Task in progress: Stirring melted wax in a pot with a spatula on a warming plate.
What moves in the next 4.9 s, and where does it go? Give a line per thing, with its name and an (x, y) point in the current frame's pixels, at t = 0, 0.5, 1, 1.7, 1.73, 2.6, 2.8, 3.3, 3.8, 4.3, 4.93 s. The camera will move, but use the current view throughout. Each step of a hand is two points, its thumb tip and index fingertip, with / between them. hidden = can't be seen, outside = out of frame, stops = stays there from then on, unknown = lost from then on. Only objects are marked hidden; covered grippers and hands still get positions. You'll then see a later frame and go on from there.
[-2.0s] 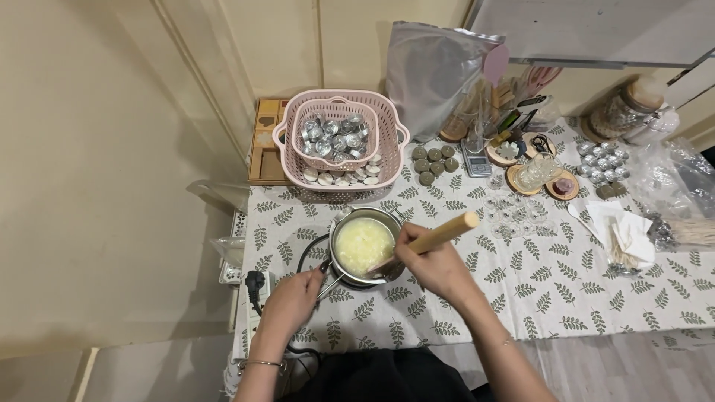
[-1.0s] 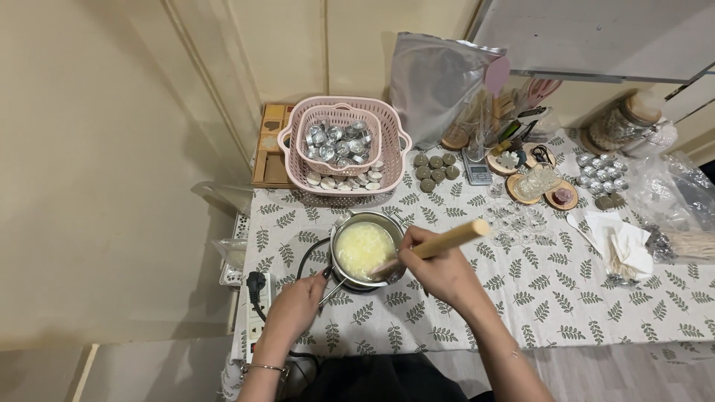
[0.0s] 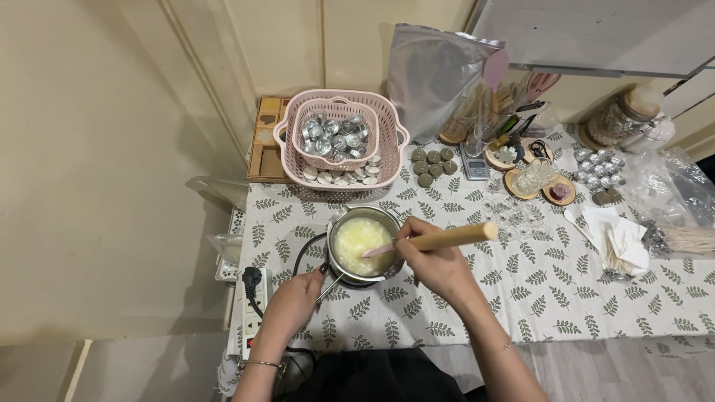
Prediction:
pink silicone spatula with wooden handle: (429, 241) (432, 238) (436, 240) (426, 235) (423, 235) (417, 237) (419, 233) (424, 227) (413, 231) (421, 226) (408, 233)
right hand: (399, 243)/(402, 247) (402, 232)/(402, 238) (406, 242)/(406, 249) (400, 228)/(398, 233) (398, 231)/(397, 235) (391, 237)/(390, 242) (394, 230)/(392, 234) (398, 230)/(401, 241) (389, 233)/(389, 235) (396, 229)/(401, 242) (385, 234)/(386, 240)

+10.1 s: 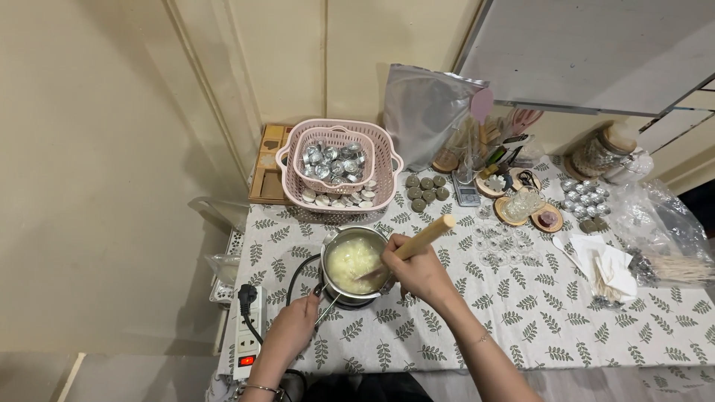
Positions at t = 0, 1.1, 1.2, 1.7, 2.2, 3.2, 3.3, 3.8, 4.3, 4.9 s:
pink silicone spatula with wooden handle: (407, 250) (419, 254) (419, 253) (414, 259) (417, 254) (411, 276) (417, 275) (402, 270) (416, 259) (419, 261)
right hand: (385, 253)/(390, 263) (399, 250)/(399, 259) (400, 248)/(400, 260) (391, 259)/(389, 265) (398, 251)/(397, 258) (390, 271)/(390, 274) (394, 272)/(393, 278) (379, 264)/(377, 268) (390, 257)/(386, 258) (394, 259)/(387, 259)

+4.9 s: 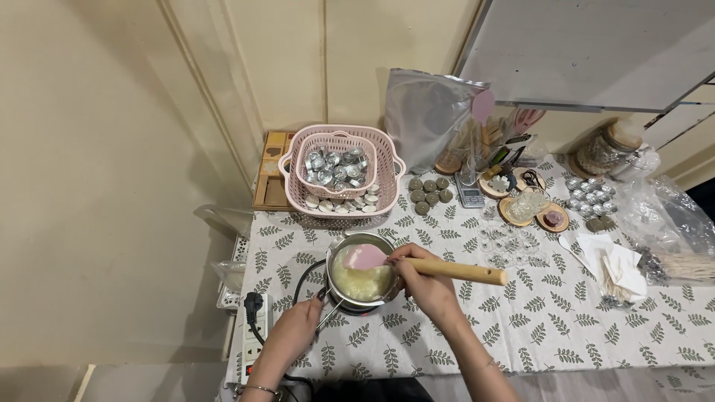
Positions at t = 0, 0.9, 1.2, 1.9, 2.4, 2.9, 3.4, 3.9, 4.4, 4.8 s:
pink silicone spatula with wooden handle: (422, 266) (413, 273) (410, 273) (403, 279) (422, 269) (426, 264) (401, 260) stops
left hand: (318, 296)/(314, 326) (317, 297)/(315, 329) (316, 296)/(314, 327) (322, 301)/(328, 336) (322, 301)/(325, 333) stops
right hand: (397, 264)/(390, 265) (394, 267)/(386, 266) (389, 270)/(381, 271) (380, 271)/(375, 266) (399, 260)/(395, 261) (405, 259)/(400, 264) (378, 265)/(379, 270) (386, 258)/(382, 258) (380, 257)/(376, 265) (386, 257)/(383, 260)

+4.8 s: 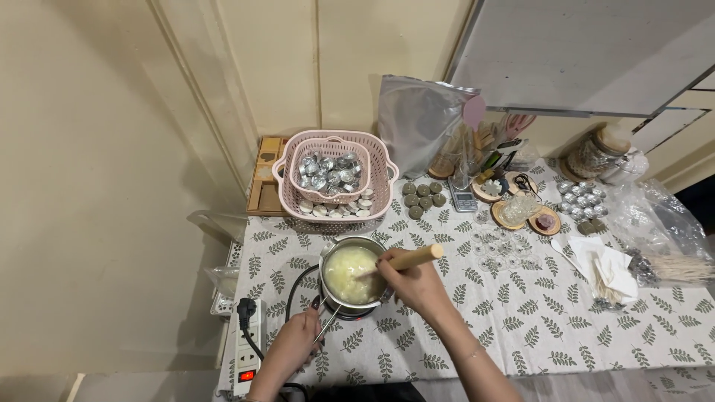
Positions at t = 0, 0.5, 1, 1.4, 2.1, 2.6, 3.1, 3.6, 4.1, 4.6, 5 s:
right hand: (381, 264)/(378, 267) (382, 262)/(382, 269) (376, 260)/(375, 271) (381, 260)/(379, 264) (376, 270)/(376, 278) (376, 268)/(376, 276) (382, 268)/(383, 272) (374, 271)/(377, 281) (369, 275)/(372, 282) (377, 271)/(378, 277) (381, 272)/(382, 281)

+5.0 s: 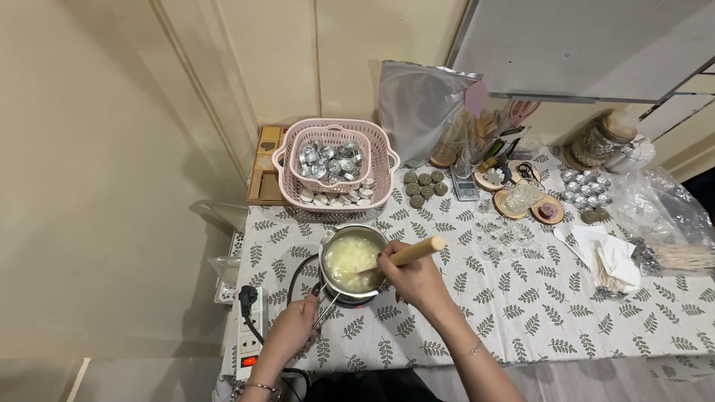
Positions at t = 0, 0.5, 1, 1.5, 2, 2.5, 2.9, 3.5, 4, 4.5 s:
right hand: (381, 257)/(382, 266) (375, 264)/(378, 272) (373, 259)/(373, 267) (366, 256)/(367, 263) (367, 256)/(368, 260) (371, 256)/(375, 257) (375, 259)/(376, 268) (374, 264)/(377, 273) (377, 263)/(379, 273) (379, 258)/(378, 260)

